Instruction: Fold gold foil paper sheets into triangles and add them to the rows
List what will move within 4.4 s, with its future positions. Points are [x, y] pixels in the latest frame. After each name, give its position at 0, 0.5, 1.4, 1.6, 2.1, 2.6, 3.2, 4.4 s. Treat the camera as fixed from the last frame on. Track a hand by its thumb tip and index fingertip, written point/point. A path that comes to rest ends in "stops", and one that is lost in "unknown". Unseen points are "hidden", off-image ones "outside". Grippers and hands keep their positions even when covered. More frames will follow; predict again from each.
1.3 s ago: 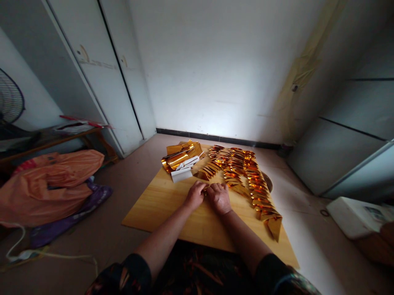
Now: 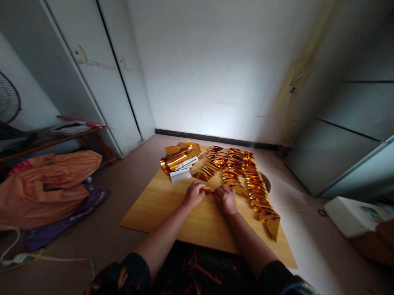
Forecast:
folded gold foil piece: [209, 191] [209, 191] [246, 171] [246, 171] [246, 170] [247, 169] hidden hidden
left hand: [201, 191]/[206, 186] [202, 192]/[207, 186] [203, 195]/[207, 182] [204, 196]/[207, 183] [203, 197]/[207, 185] [203, 197]/[207, 185] [195, 183]/[198, 180] [177, 163]/[178, 165]
right hand: [216, 191]/[216, 194] [215, 189]/[215, 194] [246, 175]/[245, 178] [246, 174]/[246, 177] [245, 174]/[244, 176] [246, 175]/[243, 174] [213, 190]/[211, 192] [207, 200]/[207, 203]

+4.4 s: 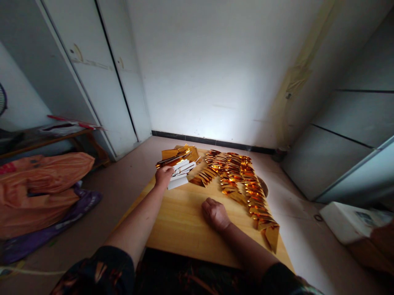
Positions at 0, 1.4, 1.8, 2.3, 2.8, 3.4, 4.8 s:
white-backed gold foil sheet: [171, 161] [172, 162] [168, 159] [187, 168] [198, 182] [208, 208] [205, 217]
left hand: [174, 168]/[174, 170] [166, 162]/[166, 168] [162, 156]/[162, 161] [177, 165]/[175, 168] [198, 189]/[194, 187] [199, 203]/[202, 202] [200, 209]/[202, 205]
right hand: [204, 207]/[204, 210] [204, 207]/[204, 210] [204, 207]/[204, 210] [199, 210]/[197, 210] [203, 204]/[202, 191] [211, 203]/[215, 189] [215, 232]/[208, 223]

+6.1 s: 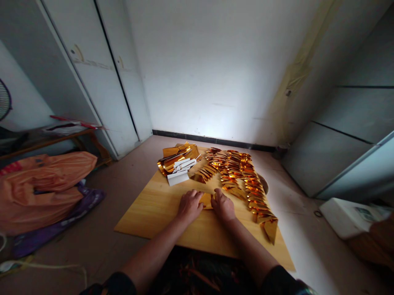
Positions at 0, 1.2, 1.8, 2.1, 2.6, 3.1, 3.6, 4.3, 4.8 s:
left hand: [201, 202]/[204, 195] [202, 207]/[204, 196] [199, 208]/[204, 197] [195, 207]/[204, 197] [200, 212]/[203, 197] [205, 208]/[204, 199] [200, 196]/[202, 197] stops
right hand: [214, 198]/[214, 192] [208, 207]/[213, 200] [217, 209]/[216, 201] [222, 207]/[217, 198] [221, 213]/[214, 200] [213, 205]/[212, 209] [215, 198]/[211, 196] [215, 196]/[215, 192] [216, 196]/[214, 195]

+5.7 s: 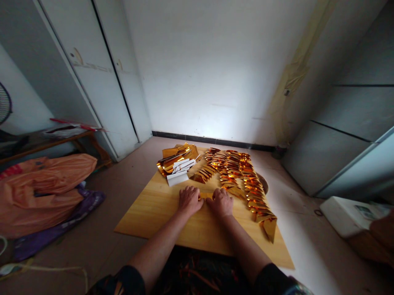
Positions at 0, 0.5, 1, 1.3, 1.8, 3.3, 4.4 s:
left hand: [202, 198]/[199, 197] [196, 197]/[198, 197] [194, 197]/[198, 198] [198, 198]/[198, 197] [199, 200]/[202, 192] [198, 201]/[201, 202] [200, 196]/[199, 197]
right hand: [209, 199]/[214, 197] [218, 199]/[215, 198] [221, 199]/[216, 198] [219, 198]/[217, 194] [217, 199]/[216, 194] [216, 203]/[212, 202] [217, 198]/[218, 200]

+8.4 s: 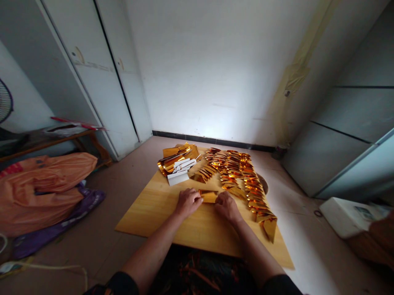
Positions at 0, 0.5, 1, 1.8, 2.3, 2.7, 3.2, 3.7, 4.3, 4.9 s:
left hand: [201, 198]/[199, 201] [199, 204]/[198, 200] [200, 204]/[198, 193] [200, 204]/[203, 195] [200, 203]/[203, 200] [199, 204]/[204, 201] [202, 201]/[202, 203] [204, 201]/[203, 202] [202, 203]/[206, 196] [199, 203]/[203, 201]
right hand: [219, 204]/[217, 206] [219, 205]/[220, 199] [219, 204]/[220, 195] [218, 200]/[215, 198] [218, 202]/[215, 202] [217, 206]/[212, 201] [218, 207]/[217, 208] [220, 205]/[215, 200] [218, 203]/[214, 197] [221, 204]/[216, 203]

